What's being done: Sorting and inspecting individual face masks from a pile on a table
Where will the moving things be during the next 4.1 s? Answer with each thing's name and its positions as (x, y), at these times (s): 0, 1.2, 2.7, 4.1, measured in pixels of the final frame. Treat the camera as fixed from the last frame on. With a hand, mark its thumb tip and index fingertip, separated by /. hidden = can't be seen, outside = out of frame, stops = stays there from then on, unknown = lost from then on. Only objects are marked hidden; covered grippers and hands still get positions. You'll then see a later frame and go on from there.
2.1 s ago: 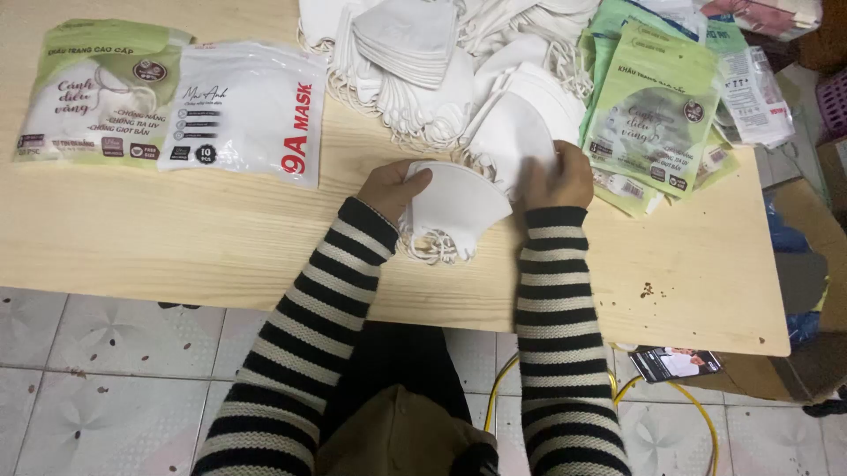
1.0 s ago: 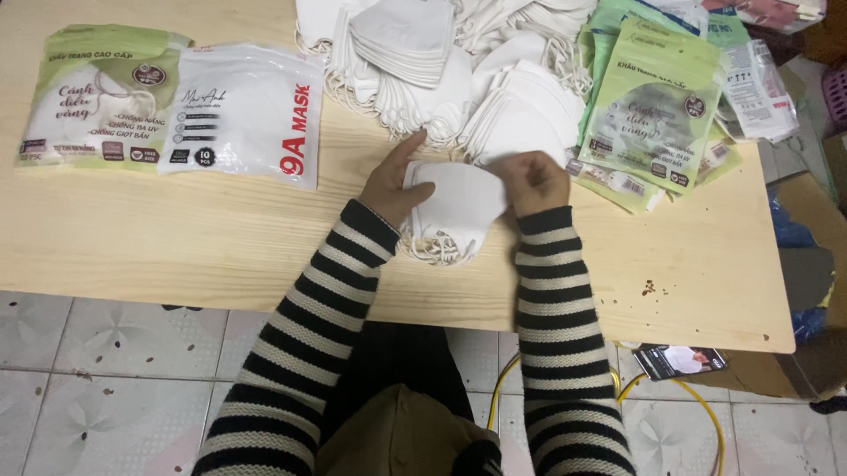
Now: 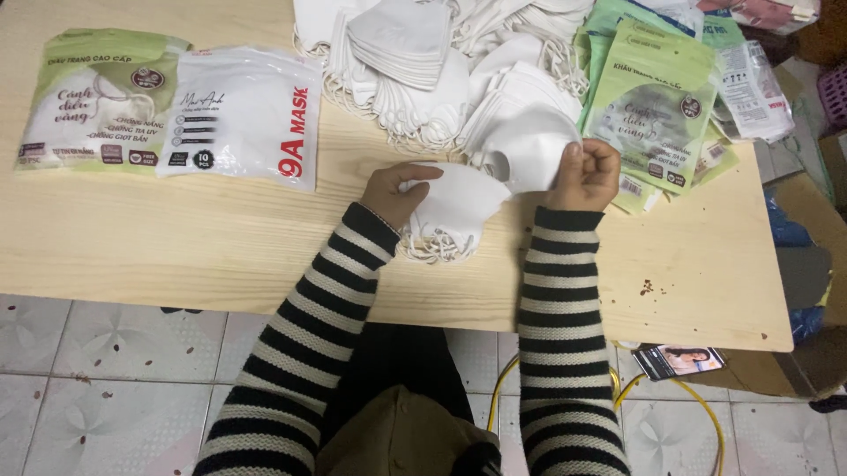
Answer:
white face mask: (532, 148) (454, 199) hidden hidden
left hand: (426, 187)/(440, 171) (424, 167)/(427, 163) (430, 171)/(435, 150) (417, 178)/(425, 153)
right hand: (579, 146)/(585, 147) (523, 171)/(561, 140) (525, 165)/(558, 140) (525, 168)/(545, 155)

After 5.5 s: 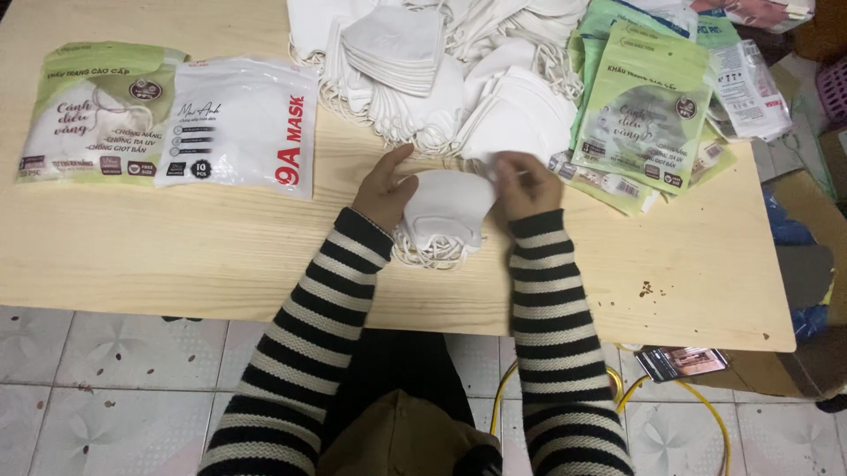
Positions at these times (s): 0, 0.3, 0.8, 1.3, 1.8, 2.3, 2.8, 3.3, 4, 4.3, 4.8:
white face mask: (519, 130) (517, 139) (530, 136) (456, 208) (453, 208) hidden hidden hidden hidden hidden hidden
white face mask: hidden hidden hidden (517, 134) (512, 140) (520, 138) (462, 198) (459, 204) hidden hidden hidden
white face mask: hidden hidden hidden hidden hidden hidden hidden (511, 140) (497, 174) (458, 203) hidden
left hand: (408, 180)/(403, 148) (412, 179)/(407, 147) (412, 179)/(407, 146) (412, 172)/(402, 145) (419, 186)/(409, 146) (416, 187)/(414, 146) (425, 162)/(435, 172) (429, 179)/(427, 173) (421, 175)/(427, 168) (433, 175)/(429, 165) (425, 183)/(428, 165)
right hand: (499, 159)/(499, 154) (518, 168)/(546, 147) (570, 146)/(577, 146) (478, 186)/(482, 177) (517, 167)/(551, 139) (566, 140)/(569, 143) (492, 168)/(499, 160) (518, 164)/(551, 135) (527, 163)/(536, 159) (488, 183)/(495, 177) (504, 164)/(546, 131)

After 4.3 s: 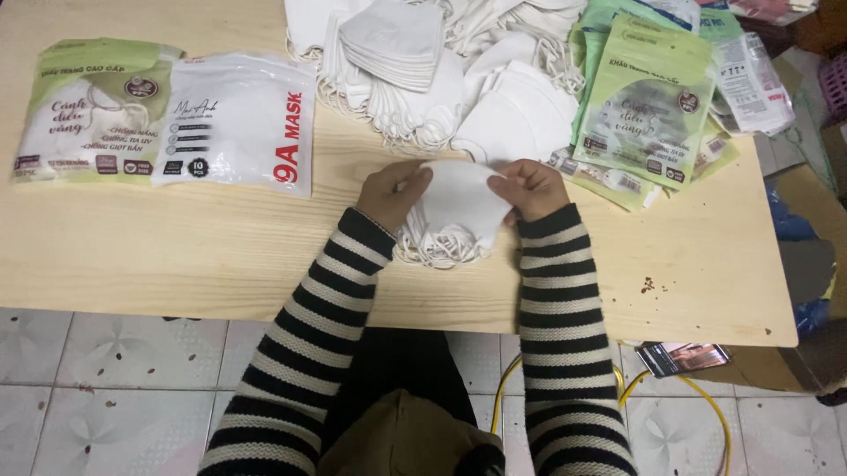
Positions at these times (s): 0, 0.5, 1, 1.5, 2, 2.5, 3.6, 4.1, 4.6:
stack of white face masks: (450, 214) (452, 211) (442, 219) (447, 216) (436, 214) (498, 141) (533, 135) stops
stack of white face masks: hidden hidden hidden hidden (388, 138) (431, 175) (429, 195) (435, 186) (444, 205)
white face mask: hidden (516, 129) (509, 153) (448, 177) hidden hidden hidden hidden hidden
left hand: (435, 173)/(430, 162) (426, 181)/(429, 162) (426, 161)/(432, 164) (412, 157)/(411, 160) (357, 138)/(366, 115) (405, 156)/(413, 146) (411, 155)/(422, 157) (412, 153)/(417, 147) (425, 173)/(430, 164)
right hand: (490, 181)/(497, 176) (506, 161)/(549, 129) (545, 151)/(546, 147) (501, 157)/(502, 159) (442, 221)/(453, 188) (507, 145)/(542, 114) (429, 185)/(437, 183) (511, 144)/(503, 146) (503, 152)/(549, 123)

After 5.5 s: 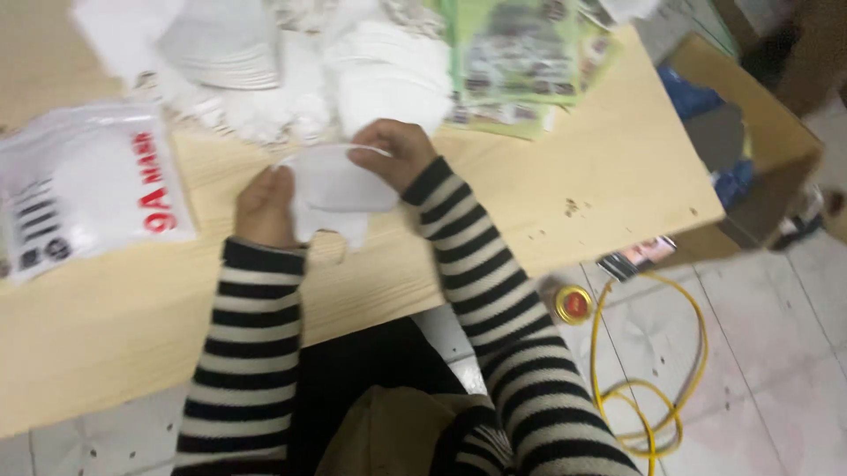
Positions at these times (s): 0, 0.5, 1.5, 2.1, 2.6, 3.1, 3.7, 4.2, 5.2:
stack of white face masks: (324, 205) (335, 197) (332, 194) (320, 199) (301, 194) (322, 192) (331, 189) (332, 191) (327, 197)
white face mask: hidden hidden (379, 117) (347, 143) (341, 171) (324, 186) hidden hidden hidden
white face mask: hidden hidden hidden hidden hidden hidden (381, 116) (384, 121) (396, 106)
left hand: (294, 166)/(285, 164) (287, 166)/(298, 161) (294, 171)/(302, 160) (280, 166)/(290, 156) (257, 165)/(278, 172) (283, 159)/(298, 160) (293, 170)/(299, 160) (293, 170)/(299, 159) (285, 175)/(290, 167)
right hand: (350, 156)/(354, 142) (363, 147)/(360, 135) (397, 123)/(417, 87) (377, 122)/(384, 120) (364, 137)/(369, 136) (335, 148)/(340, 142) (400, 126)/(422, 93) (418, 108)/(415, 104) (453, 89)/(458, 95)

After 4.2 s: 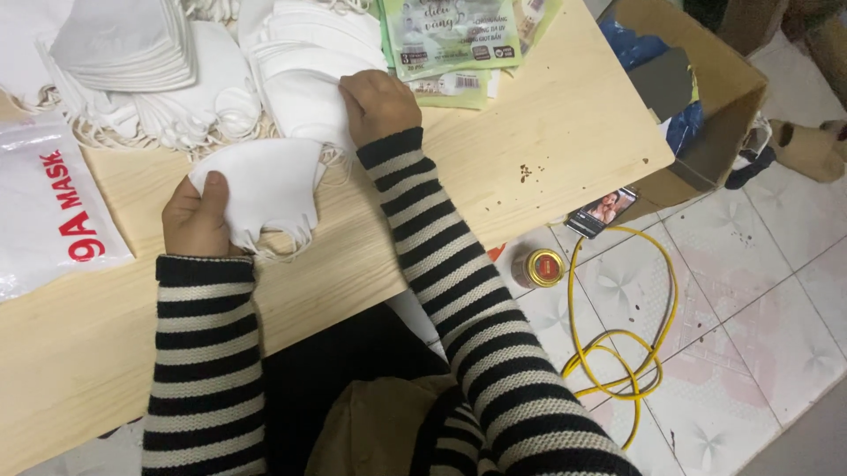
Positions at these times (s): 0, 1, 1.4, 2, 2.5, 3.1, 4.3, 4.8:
white face mask: (312, 106) (320, 88) (267, 188) hidden hidden hidden hidden hidden
white face mask: hidden hidden hidden (319, 93) (314, 93) (268, 184) hidden hidden
white face mask: hidden hidden hidden hidden hidden hidden (325, 127) (263, 190)
left hand: (217, 171)/(224, 159) (214, 178)/(219, 169) (197, 170)/(220, 166) (217, 176)/(225, 167) (219, 177)/(225, 169) (215, 172)/(227, 167) (220, 177)/(229, 170) (209, 174)/(218, 164)
right hand: (346, 86)/(342, 83) (376, 61)/(384, 68) (281, 141)/(290, 136) (337, 109)/(358, 57) (349, 75)/(358, 77) (293, 111)/(302, 116) (329, 97)/(326, 95) (279, 144)/(283, 136)

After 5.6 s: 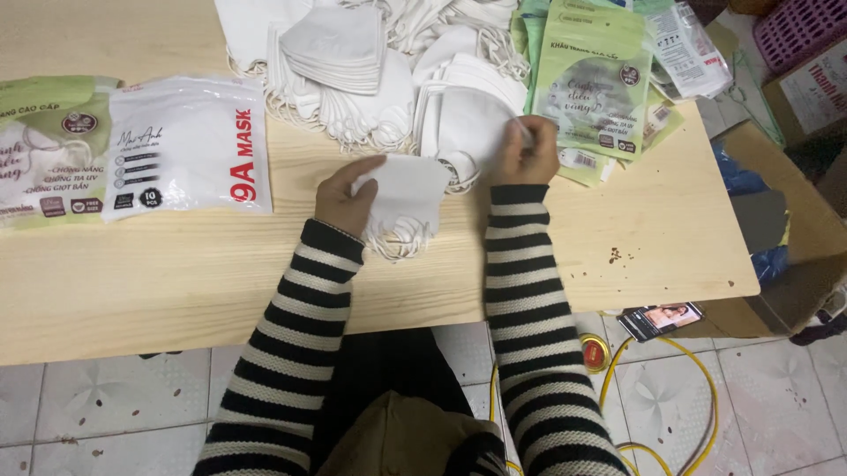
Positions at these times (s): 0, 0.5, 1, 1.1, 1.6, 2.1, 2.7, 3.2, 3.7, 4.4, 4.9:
white face mask: (474, 126) (413, 178) (402, 193) hidden hidden hidden hidden hidden hidden hidden hidden
white face mask: hidden hidden (462, 130) (461, 129) (461, 128) (493, 122) (401, 182) (415, 168) (403, 180) (398, 190) (401, 192)
left hand: (374, 185)/(381, 157) (375, 156)/(387, 163) (378, 172)/(379, 173) (376, 173)/(372, 175) (368, 162)/(371, 158) (363, 173)/(374, 171) (356, 161)/(369, 163) (354, 159)/(365, 161) (354, 157)/(366, 160) (363, 164)/(370, 155) (372, 174)/(371, 160)
right hand: (514, 123)/(516, 123) (441, 148)/(450, 145) (477, 148)/(502, 122) (477, 151)/(502, 122) (478, 149)/(497, 132) (510, 124)/(521, 122) (425, 165)/(424, 163) (451, 149)/(455, 145) (441, 160)/(444, 156) (445, 144)/(444, 136) (478, 149)/(498, 128)

